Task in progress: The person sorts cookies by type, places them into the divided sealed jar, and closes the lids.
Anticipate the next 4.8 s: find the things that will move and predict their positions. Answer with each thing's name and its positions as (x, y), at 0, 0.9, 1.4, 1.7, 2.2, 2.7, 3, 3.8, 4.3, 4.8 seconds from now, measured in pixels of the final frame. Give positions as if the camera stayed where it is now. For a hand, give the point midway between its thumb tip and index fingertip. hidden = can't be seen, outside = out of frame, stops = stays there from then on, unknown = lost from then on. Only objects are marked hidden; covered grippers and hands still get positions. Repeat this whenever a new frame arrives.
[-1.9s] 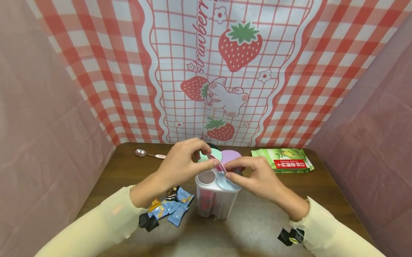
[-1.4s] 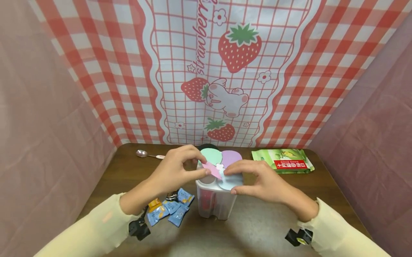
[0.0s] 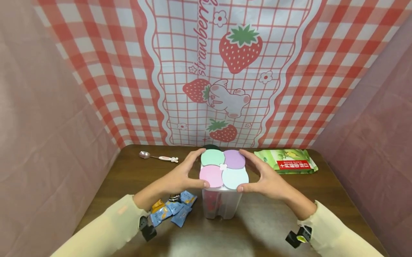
left hand: (208, 165) (198, 166) (195, 159) (196, 161) (195, 167) (192, 181) (193, 191) (199, 192) (202, 178) (207, 180)
right hand: (238, 167) (246, 163) (253, 193) (248, 207) (249, 202) (252, 182) (251, 176) (250, 171) (247, 171) (244, 171)

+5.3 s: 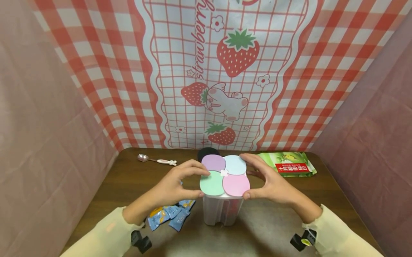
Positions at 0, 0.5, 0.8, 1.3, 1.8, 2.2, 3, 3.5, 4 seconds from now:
left hand: (207, 185) (208, 186) (210, 178) (207, 168) (211, 166) (211, 165) (210, 165) (208, 164) (184, 166)
right hand: (240, 174) (240, 175) (238, 176) (238, 178) (238, 178) (238, 170) (227, 181) stops

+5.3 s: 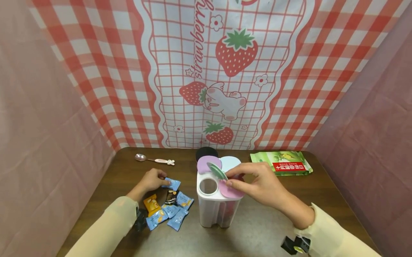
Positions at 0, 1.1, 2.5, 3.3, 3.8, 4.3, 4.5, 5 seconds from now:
light blue cookie packet: (172, 184) (167, 180) (199, 170) (208, 184) (210, 186) (211, 188) (211, 188) hidden
left hand: (169, 180) (163, 176) (191, 164) (206, 179) (208, 183) (209, 183) (209, 184) (214, 196)

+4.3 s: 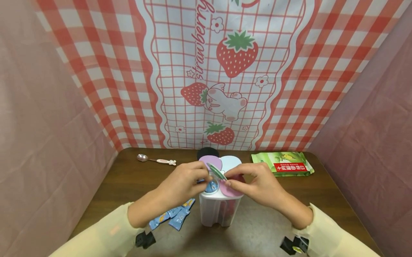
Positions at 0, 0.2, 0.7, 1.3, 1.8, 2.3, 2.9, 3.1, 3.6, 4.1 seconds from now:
yellow cookie packet: (155, 204) (155, 204) (155, 204) (155, 204) (155, 204) (156, 203) (154, 203) (154, 203) (154, 197) (165, 183)
left hand: (209, 182) (210, 184) (215, 196) (192, 172) (163, 189) (157, 200) (153, 201) (153, 199) (152, 191) (159, 177)

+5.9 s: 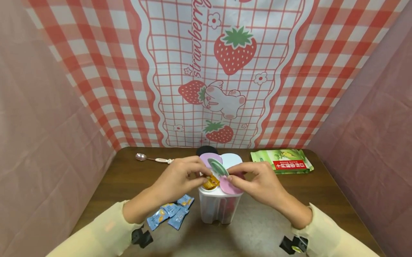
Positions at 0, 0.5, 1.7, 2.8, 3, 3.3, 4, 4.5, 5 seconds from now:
black cookie packet: (138, 218) (138, 218) (138, 218) (138, 218) (137, 217) (137, 215) (140, 213) (147, 193) (172, 175)
left hand: (210, 178) (215, 188) (166, 186) (141, 209) (140, 211) (141, 211) (140, 210) (143, 190) (167, 172)

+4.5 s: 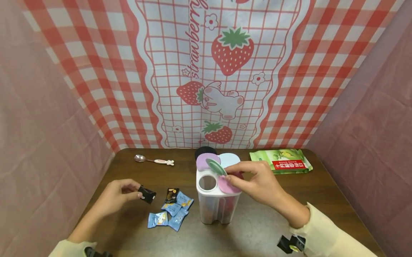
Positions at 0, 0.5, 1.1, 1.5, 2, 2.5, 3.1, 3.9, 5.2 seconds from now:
black cookie packet: (146, 194) (170, 176) (199, 173) (207, 179) (209, 183) (210, 183) hidden hidden hidden
left hand: (142, 191) (166, 173) (194, 168) (203, 175) (208, 181) (206, 189) (197, 177) (175, 180) (174, 193)

